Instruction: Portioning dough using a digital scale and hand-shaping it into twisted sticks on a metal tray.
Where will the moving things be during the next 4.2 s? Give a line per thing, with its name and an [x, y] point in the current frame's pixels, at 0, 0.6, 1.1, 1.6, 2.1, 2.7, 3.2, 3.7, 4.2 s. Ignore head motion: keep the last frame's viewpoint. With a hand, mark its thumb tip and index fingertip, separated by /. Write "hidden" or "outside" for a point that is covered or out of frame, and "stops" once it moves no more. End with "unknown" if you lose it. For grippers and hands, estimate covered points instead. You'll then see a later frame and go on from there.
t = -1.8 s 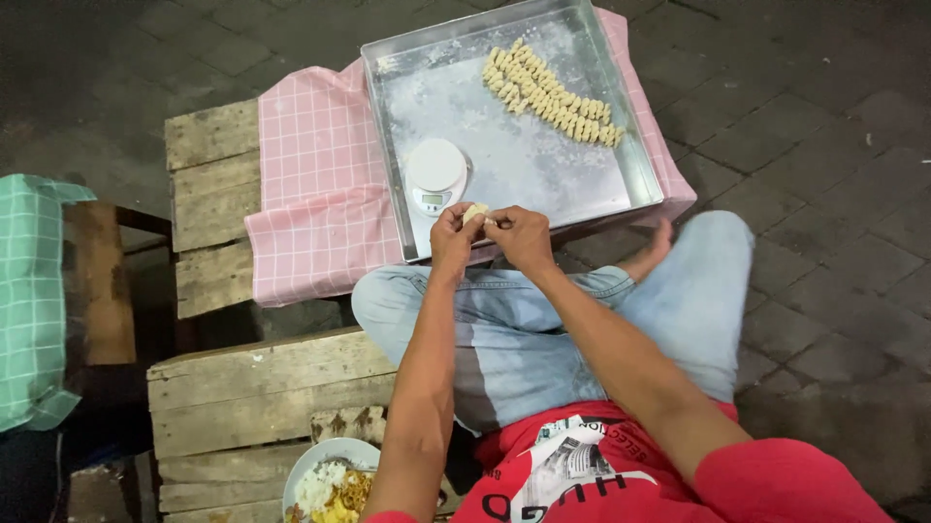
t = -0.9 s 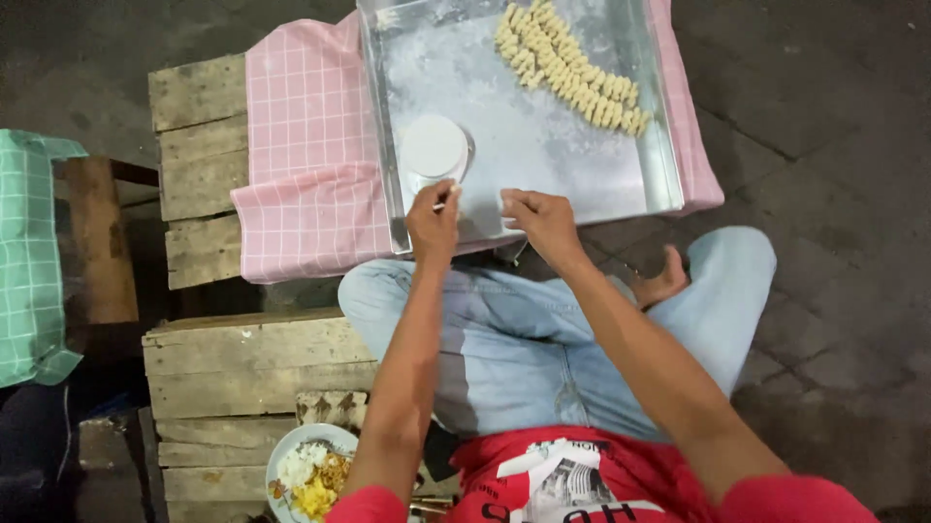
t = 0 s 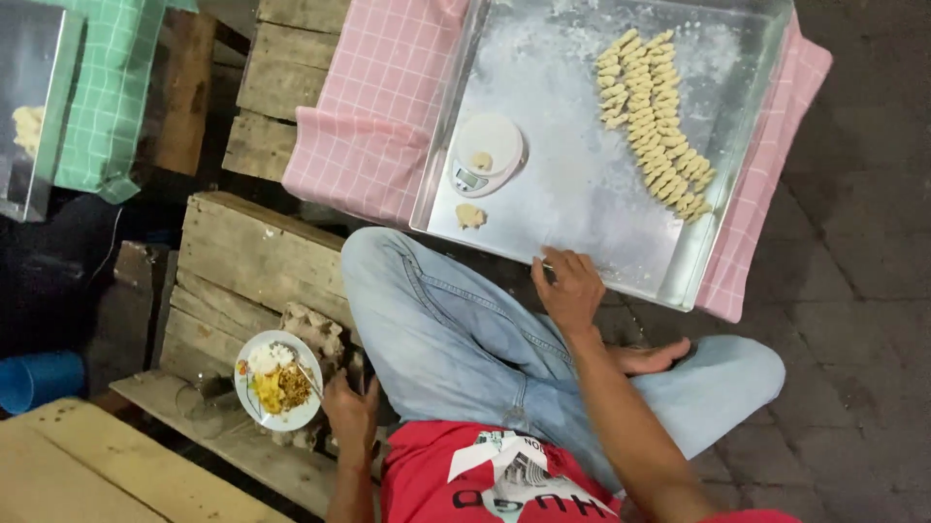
small dough piece: [482, 161] [482, 161] [482, 161] [482, 161] [482, 161] [452, 143] [524, 275] [517, 299] [511, 305]
black smartphone: hidden [372, 370] [363, 368] [331, 374] stops
left hand: [377, 382]/[346, 369] [398, 388]/[363, 372] [392, 379]/[354, 366] [302, 333]/[302, 318] [403, 202]/[401, 175] [461, 162]/[453, 153] [511, 289]/[519, 278] [503, 310]/[513, 301] [496, 307]/[505, 304]
right hand: [541, 259]/[545, 248] [525, 259]/[527, 247] [510, 257]/[513, 252] [504, 253]/[506, 246] [523, 254]/[524, 240] [528, 280]/[529, 269] [528, 283]/[531, 278] [528, 307]/[523, 302] [509, 324]/[511, 308]

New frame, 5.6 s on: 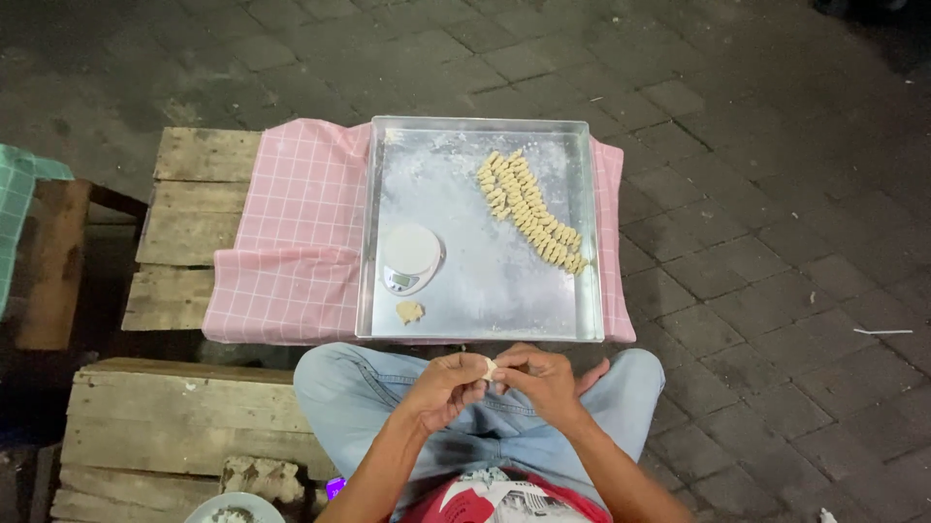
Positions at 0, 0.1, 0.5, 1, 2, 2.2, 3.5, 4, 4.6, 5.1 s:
small dough piece: [489, 368] [490, 370] [490, 368] [491, 364] [486, 353] [480, 351] hidden hidden hidden [457, 346]
left hand: [479, 367]/[485, 366] [479, 367]/[488, 368] [485, 361]/[494, 354] [481, 360]/[484, 357] [475, 354]/[489, 358] [476, 358]/[483, 344] [482, 354]/[496, 360] [475, 346]/[486, 309] [451, 290]/[483, 276] [404, 294]/[447, 276]
right hand: [500, 375]/[497, 367] [497, 377]/[491, 361] [494, 372]/[492, 356] [492, 370]/[494, 353] [492, 363]/[485, 350] [491, 363]/[484, 346] [491, 367]/[487, 352] [471, 336]/[484, 279] [489, 324]/[493, 259] [488, 311]/[465, 265]

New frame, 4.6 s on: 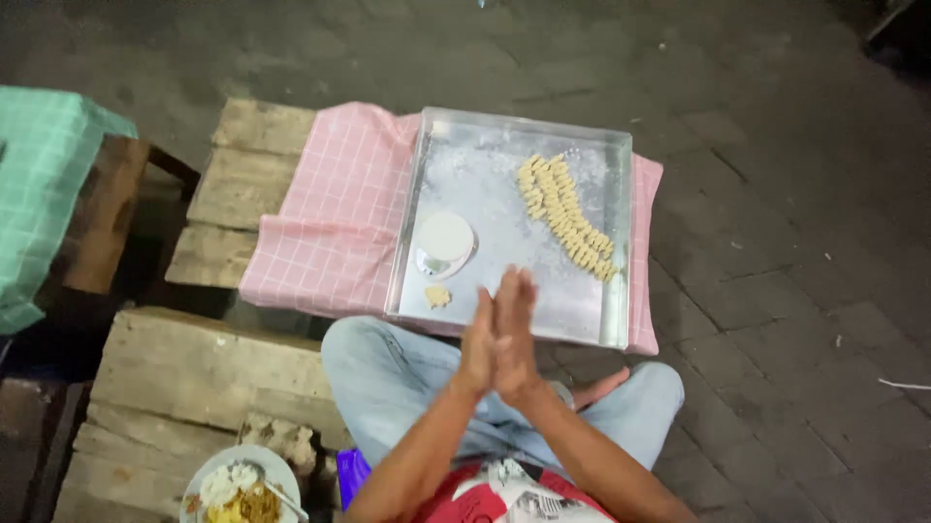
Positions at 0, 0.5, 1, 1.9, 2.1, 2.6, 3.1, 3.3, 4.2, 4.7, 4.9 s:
small dough piece: hidden [485, 339] [467, 318] [499, 331] [498, 335] [494, 361] [494, 358] [495, 356] [495, 360] [481, 413] [495, 391]
left hand: [490, 283]/[519, 275] [439, 281]/[479, 270] [435, 275]/[479, 259] [493, 329]/[498, 333] [490, 335]/[495, 333] [487, 358]/[489, 355] [485, 357]/[483, 353] [487, 359]/[485, 350] [494, 367]/[493, 362] [474, 411]/[473, 411] [485, 390]/[488, 396]
right hand: [523, 322]/[533, 260] [523, 309]/[504, 262] [465, 335]/[473, 304] [497, 341]/[502, 323] [498, 343]/[503, 327] [503, 363]/[499, 346] [493, 374]/[498, 351] [496, 370]/[501, 352] [502, 372]/[506, 358] [490, 416]/[487, 391] [500, 396]/[502, 386]

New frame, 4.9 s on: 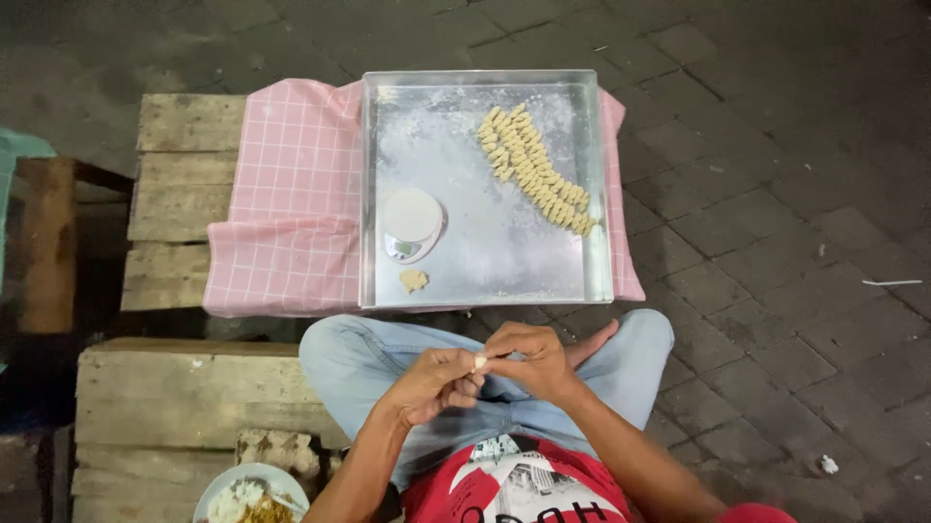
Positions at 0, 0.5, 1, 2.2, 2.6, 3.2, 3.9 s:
small dough piece: [480, 362] [482, 374] [488, 353] [466, 306] [443, 305] hidden hidden
left hand: [472, 360]/[477, 365] [470, 369]/[472, 375] [476, 347]/[490, 350] [454, 307]/[462, 306] [458, 301]/[461, 303] [463, 277]/[478, 273] [365, 216]/[338, 210]
right hand: [484, 369]/[484, 358] [494, 378]/[490, 364] [498, 360]/[493, 347] [465, 316]/[466, 298] [444, 315]/[450, 301] [472, 271]/[488, 242] [482, 249]/[468, 223]

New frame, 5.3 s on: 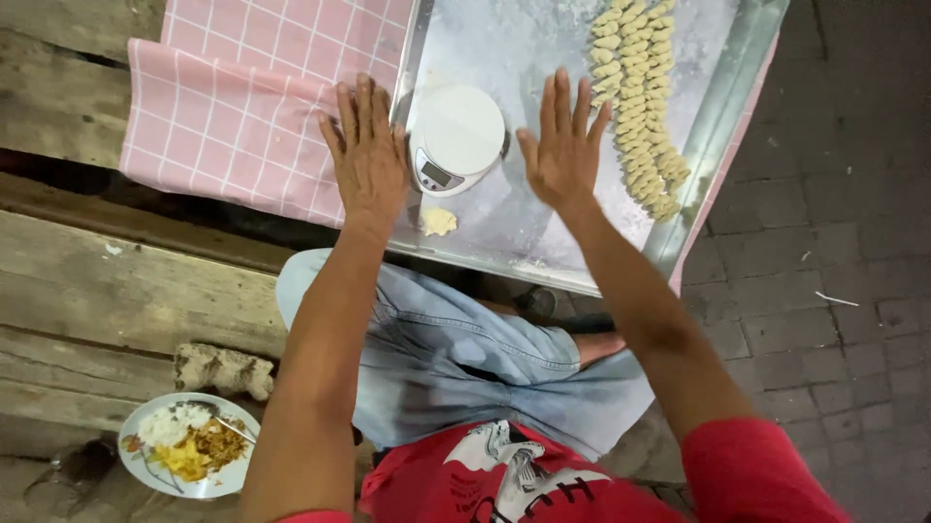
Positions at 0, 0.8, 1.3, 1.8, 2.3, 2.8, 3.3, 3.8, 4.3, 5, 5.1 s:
left hand: [399, 126]/[376, 87] [602, 145]/[596, 86] [595, 9]/outside [626, 75]/[590, 4] [603, 97]/[547, 48] outside [626, 95]/[583, 24] [599, 20]/outside outside [558, 192]/[557, 151] [545, 195]/[541, 163]
right hand: [521, 130]/[553, 81] [679, 210]/[725, 210] [693, 201]/[726, 197] [696, 203]/[727, 197] [687, 186]/[718, 184] [694, 181]/[714, 174] [692, 190]/[717, 184] [689, 193]/[712, 185] [689, 187]/[717, 180] [701, 245]/[728, 234] [692, 259]/[722, 247]

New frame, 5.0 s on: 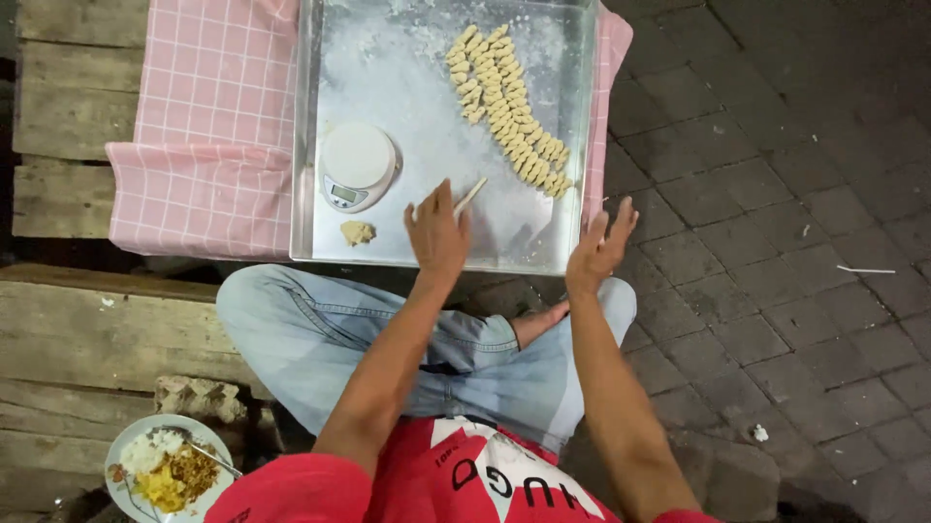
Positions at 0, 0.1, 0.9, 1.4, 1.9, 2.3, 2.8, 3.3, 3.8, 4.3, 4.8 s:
small dough piece: [467, 199] [466, 203] [457, 262] [450, 258] [450, 257] [454, 259] [445, 257] [445, 264] [448, 264] [443, 269] [440, 276]
left hand: [472, 216]/[453, 182] [464, 222]/[448, 196] [452, 271]/[454, 261] [452, 266]/[440, 249] [451, 264]/[450, 260] [453, 266]/[453, 256] [450, 258]/[451, 260] [441, 266]/[442, 258] [445, 265]/[447, 260] [442, 263]/[443, 262] [435, 268]/[441, 261]
right hand: [599, 217]/[624, 200] [590, 228]/[614, 211] [469, 257]/[474, 250] [463, 267]/[464, 258] [460, 267]/[464, 259] [464, 267]/[463, 264] [448, 273]/[450, 261] [447, 272]/[449, 260] [445, 274]/[445, 256] [438, 282]/[436, 260] [437, 282]/[429, 263]

